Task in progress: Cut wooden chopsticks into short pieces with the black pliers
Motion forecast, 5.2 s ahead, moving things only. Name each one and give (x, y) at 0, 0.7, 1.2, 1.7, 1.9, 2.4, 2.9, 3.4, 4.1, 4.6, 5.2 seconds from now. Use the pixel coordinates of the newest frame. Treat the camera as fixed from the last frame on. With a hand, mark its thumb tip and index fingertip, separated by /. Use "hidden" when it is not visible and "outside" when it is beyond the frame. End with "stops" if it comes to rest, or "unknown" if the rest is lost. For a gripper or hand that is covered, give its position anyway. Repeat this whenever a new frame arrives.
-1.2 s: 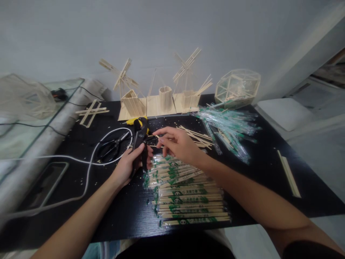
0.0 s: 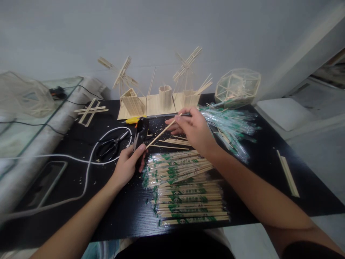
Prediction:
black pliers: (140, 135) (131, 134) (127, 133) (128, 132) stops
single bare wooden chopstick: (162, 133) (159, 133) (158, 145) (163, 144) (164, 144) (167, 140) hidden hidden hidden hidden hidden
bunch of bare wooden chopsticks: (181, 141) (181, 141) (181, 141) (181, 141) (181, 141) (194, 135) (183, 137) (183, 137) (190, 136) (192, 134) (192, 127)
left hand: (145, 145)/(146, 155) (144, 143)/(141, 153) (141, 141)/(137, 149) (142, 141)/(138, 149) (142, 142)/(138, 149) (142, 142)/(138, 148) stops
right hand: (175, 115)/(181, 115) (173, 116)/(181, 117) (170, 145)/(171, 149) (177, 145)/(176, 149) (177, 144)/(174, 147) (183, 141)/(177, 143) (188, 141)/(183, 138) (187, 141)/(182, 141) (187, 143)/(182, 144) (186, 144)/(181, 146) (196, 126)/(194, 127)

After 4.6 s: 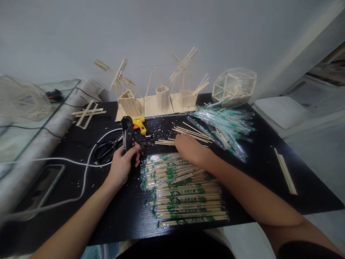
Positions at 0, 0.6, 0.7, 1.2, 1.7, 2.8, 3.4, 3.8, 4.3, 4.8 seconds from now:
bunch of bare wooden chopsticks: (189, 135) (189, 127) (190, 128) (190, 131) (190, 134) (197, 113) (198, 112) (201, 107) (196, 118) (193, 124)
right hand: (184, 144)/(180, 146) (193, 126)/(192, 127) (191, 124)/(193, 127) (194, 139)/(197, 133) (191, 141)/(195, 137) (195, 112)/(193, 119) (190, 109)/(195, 119) (186, 102)/(195, 115) (181, 112)/(191, 121) (182, 112)/(195, 121)

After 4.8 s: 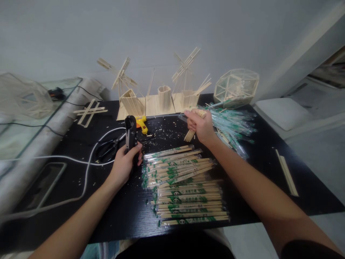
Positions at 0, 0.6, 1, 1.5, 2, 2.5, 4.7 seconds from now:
black pliers: (130, 133) (131, 133) (131, 134) (139, 142) (148, 149) (147, 147) (136, 144)
bunch of bare wooden chopsticks: (195, 124) (193, 126) (193, 122) (180, 149) (176, 155) (176, 154) (193, 84)
left hand: (143, 144)/(141, 147) (144, 145)/(141, 147) (144, 145)/(140, 149) (150, 153)/(147, 152) (157, 159)/(153, 159) (156, 157)/(152, 158) (144, 148)/(144, 149)
right hand: (184, 112)/(197, 121) (179, 117)/(195, 127) (178, 120)/(194, 126) (168, 150)/(170, 150) (165, 157)/(165, 156) (163, 157)/(165, 154) (196, 63)/(198, 74)

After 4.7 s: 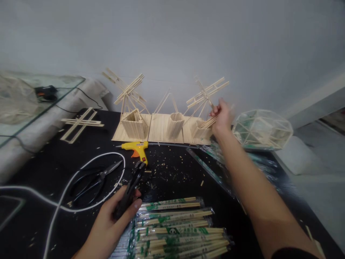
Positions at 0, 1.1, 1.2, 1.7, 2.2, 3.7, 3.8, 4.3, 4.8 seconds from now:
black pliers: (130, 189) (131, 191) (131, 191) (132, 195) (126, 193) (132, 196) (133, 195) (136, 184) (136, 189)
bunch of bare wooden chopsticks: (215, 119) (222, 125) stops
single bare wooden chopstick: hidden (222, 117) (225, 115) (214, 165) (172, 195) (173, 200) (174, 199) (172, 197) (188, 211)
left hand: (139, 201)/(138, 196) (143, 203)/(140, 198) (143, 203)/(141, 199) (143, 207)/(143, 203) (140, 215)/(141, 212) (141, 210)/(137, 203) (141, 210)/(138, 203) (137, 204)/(134, 203) (138, 205)/(135, 197)
right hand: (222, 96)/(221, 108) (231, 113)/(228, 109) (240, 106)/(238, 102) (238, 143)/(260, 138) (192, 182)/(210, 170) (174, 195)/(170, 198) (176, 194)/(172, 197) (178, 201)/(174, 204) (191, 185)/(188, 180)

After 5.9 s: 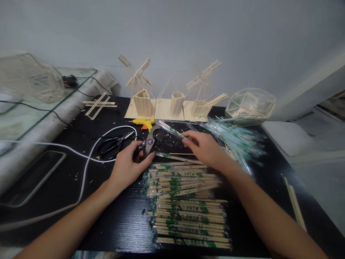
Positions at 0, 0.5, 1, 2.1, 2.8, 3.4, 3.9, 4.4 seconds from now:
black pliers: (148, 142) (147, 142) (147, 143) (143, 141) (140, 139) (142, 140) (140, 139) (137, 136)
pair of wooden chopsticks: (177, 134) (169, 138) (168, 139) (169, 141) (168, 141) (168, 141) (168, 144) (164, 150)
clear and green plastic chopstick wrapper: (177, 134) (169, 138) (168, 139) (169, 141) (168, 141) (168, 141) (168, 144) (164, 150)
left hand: (153, 154)/(145, 149) (154, 154)/(142, 150) (154, 154)/(141, 150) (148, 148)/(136, 145) (146, 147)/(134, 145) (148, 148)/(136, 147) (146, 146)/(135, 145) (144, 144)/(135, 145)
right hand: (185, 141)/(179, 141) (176, 146)/(167, 135) (175, 148)/(166, 136) (178, 148)/(167, 138) (179, 148)/(168, 138) (179, 148)/(168, 139) (178, 153)/(166, 145) (175, 154)/(163, 148)

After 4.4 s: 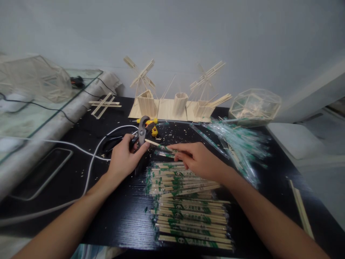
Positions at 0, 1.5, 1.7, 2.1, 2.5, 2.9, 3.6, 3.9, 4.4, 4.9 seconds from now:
black pliers: (141, 135) (145, 148) (146, 147) (139, 135) (147, 146) (139, 137) (139, 137) (144, 141) (138, 135) (144, 135)
pair of wooden chopsticks: (167, 150) (233, 111) (248, 121) (178, 151) (177, 157) (178, 154) (175, 148) (174, 154) (183, 151) (185, 148)
clear and green plastic chopstick wrapper: (167, 150) (233, 111) (248, 121) (179, 152) (179, 158) (210, 160) (234, 132) hidden hidden hidden
left hand: (148, 143)/(138, 144) (144, 141)/(155, 143) (145, 142)/(156, 144) (151, 145)/(151, 146) (159, 155)/(157, 158) (151, 146)/(147, 151) (153, 144)/(147, 153) (154, 149)/(150, 153) (146, 142)/(147, 140) (150, 144)/(149, 143)
right hand: (178, 154)/(166, 148) (229, 114)/(230, 118) (241, 122)/(242, 123) (183, 151)/(181, 157) (181, 161)/(185, 173) (209, 157)/(212, 168) (235, 129)/(231, 125) (181, 158)/(176, 155) (187, 152)/(183, 153) (190, 149)/(185, 151)

